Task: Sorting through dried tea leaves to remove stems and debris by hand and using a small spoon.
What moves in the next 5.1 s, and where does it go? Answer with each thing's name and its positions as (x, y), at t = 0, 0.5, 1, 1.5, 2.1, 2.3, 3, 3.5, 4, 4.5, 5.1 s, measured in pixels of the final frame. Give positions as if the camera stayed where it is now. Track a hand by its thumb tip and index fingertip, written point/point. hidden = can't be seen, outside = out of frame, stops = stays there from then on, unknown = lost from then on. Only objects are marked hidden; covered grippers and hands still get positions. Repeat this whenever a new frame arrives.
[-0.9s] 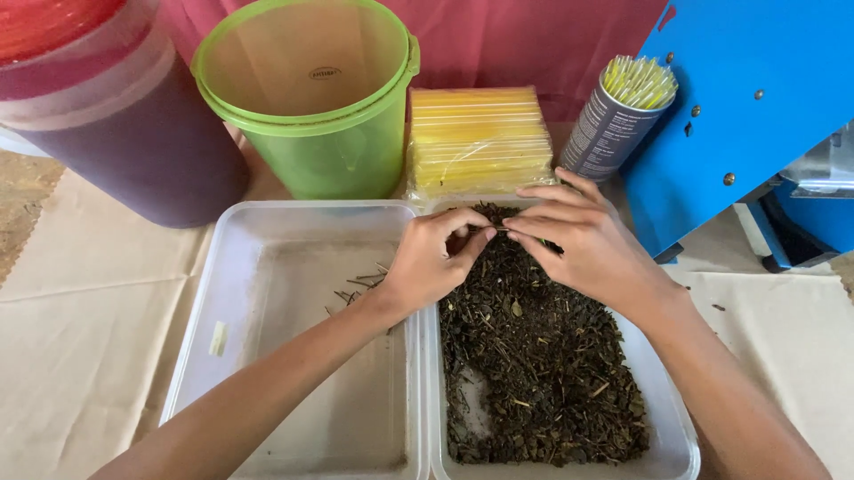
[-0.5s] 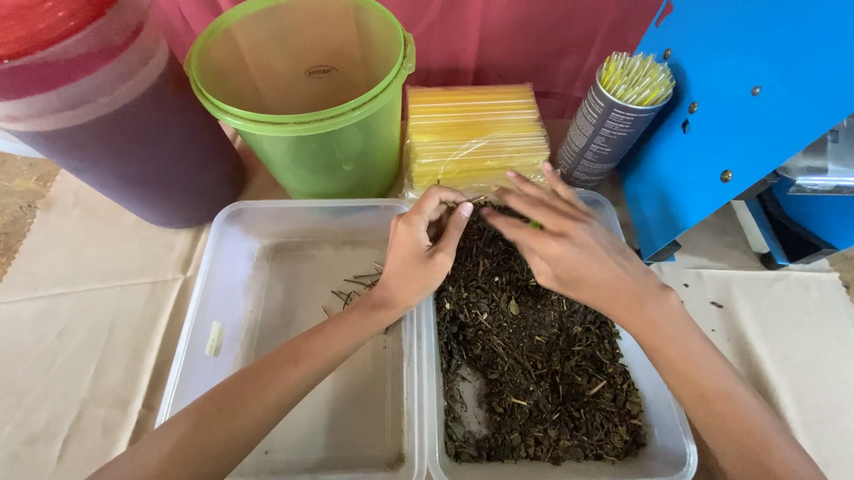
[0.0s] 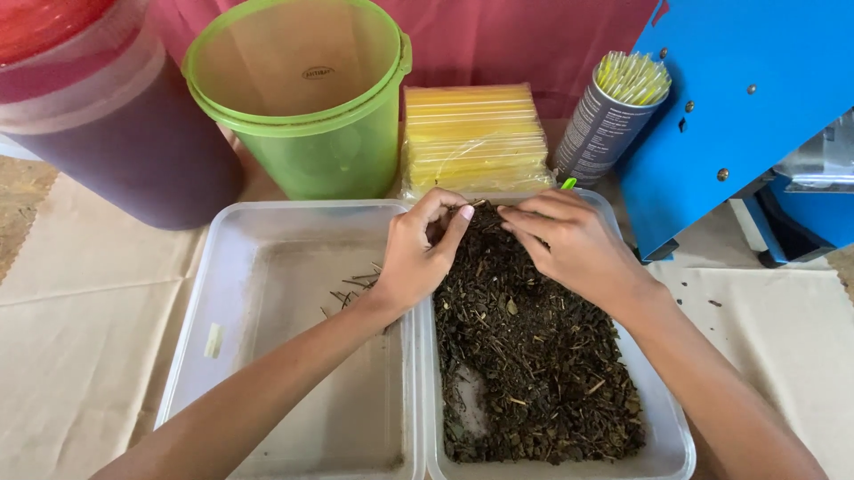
small green plastic spoon: (566, 188) (566, 188) (566, 188) (566, 188) (566, 188) (566, 188) (566, 188) (566, 188) (554, 204) (546, 214) (553, 205)
thin dried tea stem: (478, 203) (481, 207) (491, 228) (496, 225) (459, 238) (424, 248) (368, 275) hidden hidden hidden hidden
left hand: (466, 211)/(470, 212) (472, 213)/(476, 215) (484, 225)/(491, 226) (490, 229)/(495, 225) (451, 243)/(451, 239) (416, 252)/(417, 249) (356, 281)/(360, 280) (347, 272)/(357, 264) (450, 257)/(464, 247) (474, 231)/(483, 224) (473, 224)/(486, 211)
right hand: (510, 229)/(502, 222) (507, 229)/(502, 225) (504, 232)/(495, 226) (508, 230)/(509, 224) (469, 244)/(465, 236) (438, 257)/(432, 252) (378, 276)/(377, 273) (376, 270)/(376, 259) (480, 223)/(489, 213) (536, 213)/(563, 212) (546, 182)/(551, 182)

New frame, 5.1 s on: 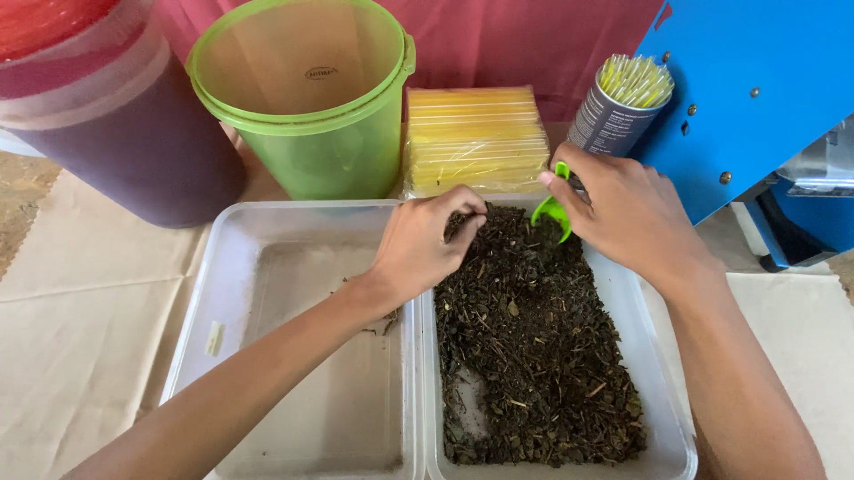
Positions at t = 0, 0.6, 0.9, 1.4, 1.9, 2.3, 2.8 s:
small green plastic spoon: (555, 204) (597, 258) (600, 285) (528, 297) (507, 295) (515, 278) (538, 240)
left hand: (475, 224)/(487, 211) (477, 227)/(475, 214) (472, 225)/(470, 218) stops
right hand: (549, 182)/(553, 183) (561, 210)/(583, 219) (542, 255)/(580, 269) (510, 271)/(519, 263) (505, 286)/(481, 258) (502, 268)/(511, 271) (521, 214)/(535, 225)

